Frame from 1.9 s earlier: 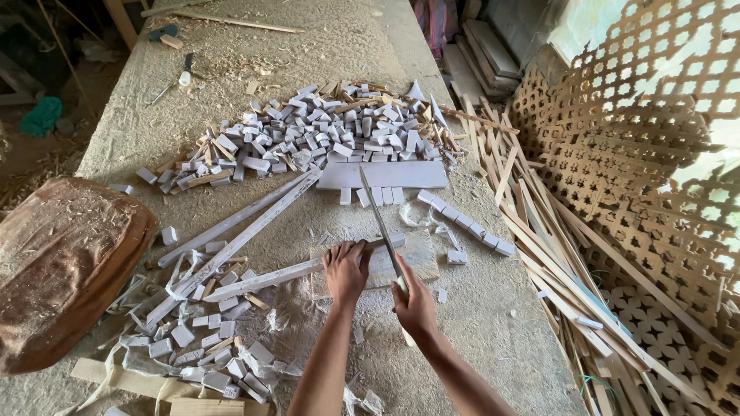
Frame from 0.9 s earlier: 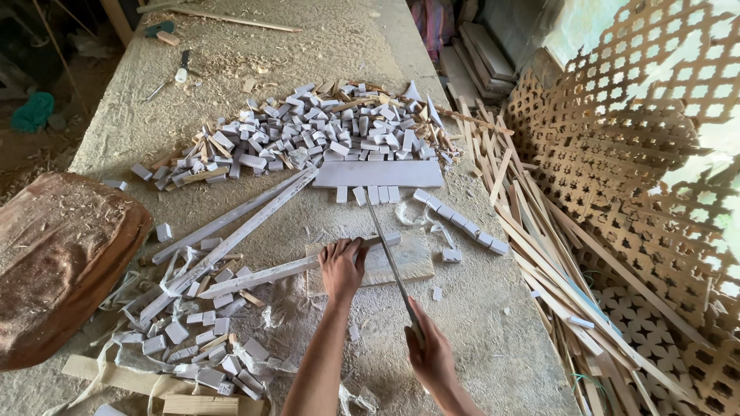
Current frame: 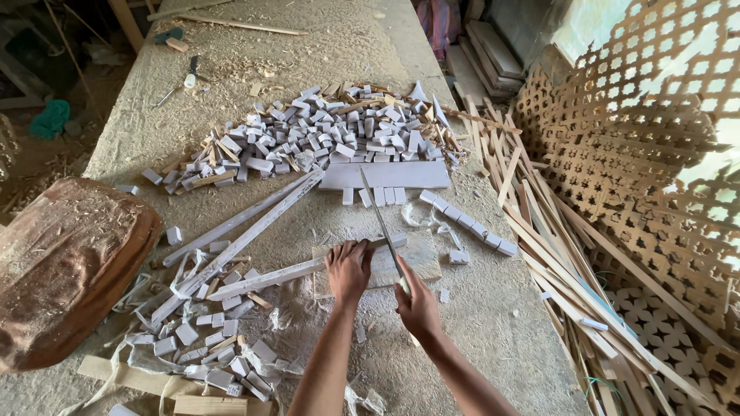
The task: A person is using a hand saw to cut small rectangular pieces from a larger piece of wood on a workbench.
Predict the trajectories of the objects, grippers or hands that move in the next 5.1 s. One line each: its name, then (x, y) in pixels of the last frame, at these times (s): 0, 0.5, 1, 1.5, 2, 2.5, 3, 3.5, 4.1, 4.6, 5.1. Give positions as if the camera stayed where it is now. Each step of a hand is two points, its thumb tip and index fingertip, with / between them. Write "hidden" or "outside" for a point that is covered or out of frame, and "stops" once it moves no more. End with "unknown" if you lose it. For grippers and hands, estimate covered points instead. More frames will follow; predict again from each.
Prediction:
hand saw with pale handle: (390, 244) (398, 262) (402, 275) (395, 253) (392, 248) (402, 271) (402, 277) (391, 247) (394, 251) (404, 277) (399, 263)
right hand: (397, 288)/(400, 257) (407, 314)/(411, 284) (413, 335)/(418, 305) (401, 301)/(410, 272) (395, 291)/(402, 262) (412, 328)/(417, 297) (413, 335)/(418, 304) (397, 288)/(401, 262) (399, 292)/(404, 265) (417, 337)/(423, 306) (408, 316)/(414, 286)

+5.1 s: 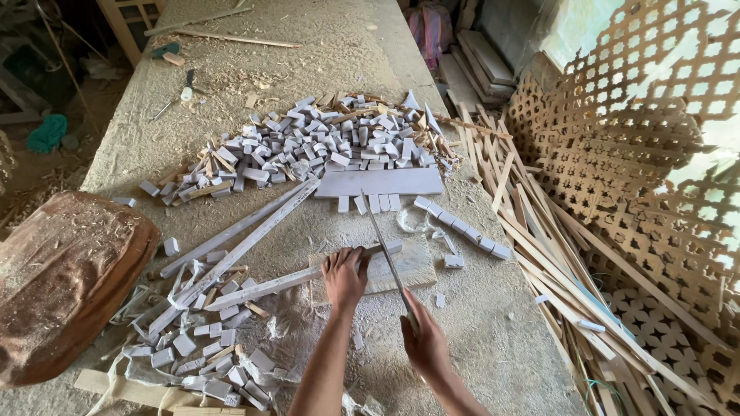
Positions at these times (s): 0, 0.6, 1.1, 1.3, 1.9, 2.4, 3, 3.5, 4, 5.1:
hand saw with pale handle: (393, 268) (385, 254) (392, 268) (397, 281) (393, 268) (386, 253) (392, 268) (401, 286) (390, 262) (395, 273)
right hand: (403, 320)/(408, 291) (392, 292)/(394, 262) (402, 317)/(404, 289) (409, 338)/(414, 307) (402, 316)/(407, 289) (388, 291)/(394, 261) (401, 316)/(405, 287) (415, 348)/(421, 317) (398, 307)/(403, 279) (405, 328)/(410, 297)

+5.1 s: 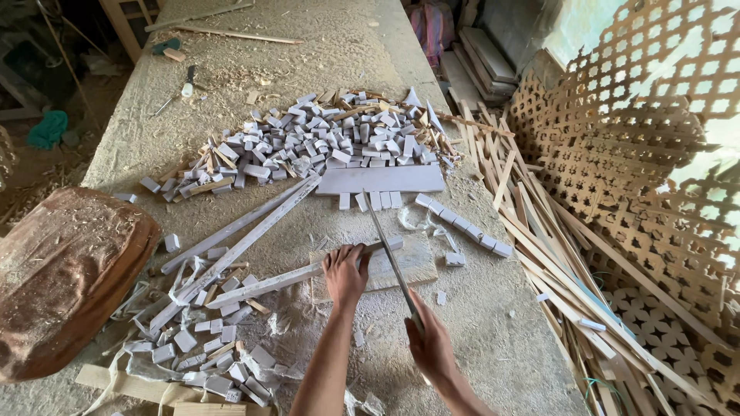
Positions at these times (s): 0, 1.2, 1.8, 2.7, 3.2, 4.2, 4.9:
hand saw with pale handle: (397, 270) (386, 248) (402, 255) (389, 258) (390, 260) (398, 278) (390, 263)
left hand: (371, 254)/(362, 246) (369, 255)/(364, 249) (371, 273)/(366, 260) (373, 268)/(366, 260) stops
right hand: (406, 325)/(411, 294) (393, 286)/(395, 257) (410, 303)/(417, 274) (398, 303)/(402, 272) (396, 303)/(401, 272) (409, 331)/(413, 300) (396, 304)/(398, 274)

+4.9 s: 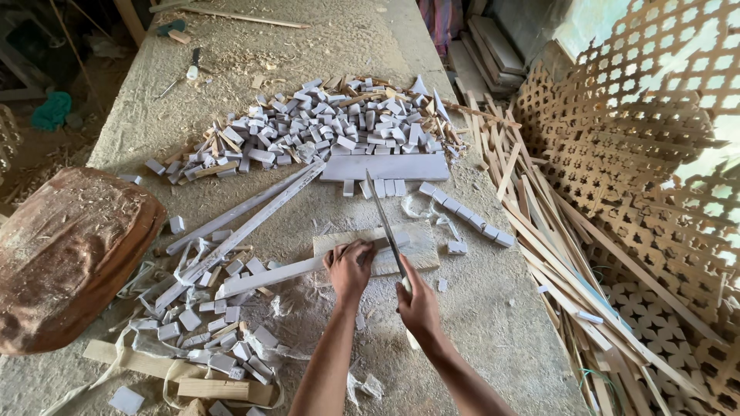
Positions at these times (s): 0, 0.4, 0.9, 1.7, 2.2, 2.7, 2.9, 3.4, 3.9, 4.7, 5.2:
hand saw with pale handle: (393, 246) (396, 246) (394, 244) (398, 259) (400, 261) (393, 244) (392, 243) (394, 246) (392, 243) (395, 248) (405, 272)
right hand: (398, 287)/(401, 257) (397, 286)/(407, 256) (397, 288)/(404, 257) (400, 305)/(409, 276) (405, 310)/(413, 279) (400, 287)/(401, 256) (398, 285)/(399, 253) (399, 286)/(400, 257) (396, 288)/(403, 257) (399, 293)/(405, 259) (414, 325)/(420, 293)

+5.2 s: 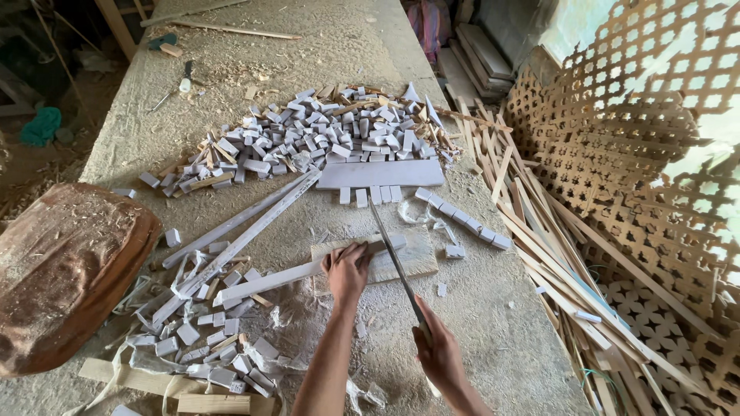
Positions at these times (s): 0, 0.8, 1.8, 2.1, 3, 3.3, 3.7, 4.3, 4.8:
hand saw with pale handle: (404, 280) (391, 253) (391, 251) (389, 248) (403, 278) (402, 275) (396, 261) (392, 257) (404, 280)
right hand: (415, 332)/(420, 300) (398, 297)/(403, 265) (397, 291)/(397, 261) (397, 289)/(398, 260) (414, 329)/(418, 297) (412, 325)/(417, 293) (401, 307)/(407, 276) (400, 304)/(404, 270) (416, 336)/(422, 303)

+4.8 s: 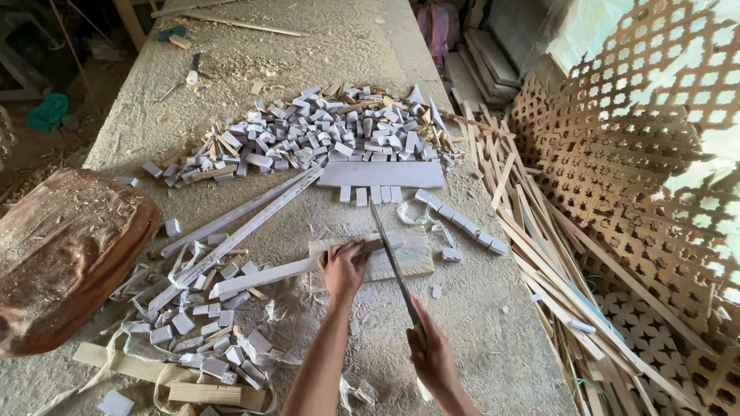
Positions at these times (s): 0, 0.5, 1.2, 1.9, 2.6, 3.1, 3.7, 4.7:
hand saw with pale handle: (400, 278) (396, 270) (388, 251) (401, 279) (393, 261) (388, 249) (399, 279) (387, 254)
right hand: (409, 334)/(416, 302) (401, 319)/(407, 286) (392, 296)/(397, 264) (410, 332)/(417, 300) (396, 304)/(402, 274) (392, 293)/(395, 264) (408, 330)/(414, 299) (393, 296)/(396, 264)

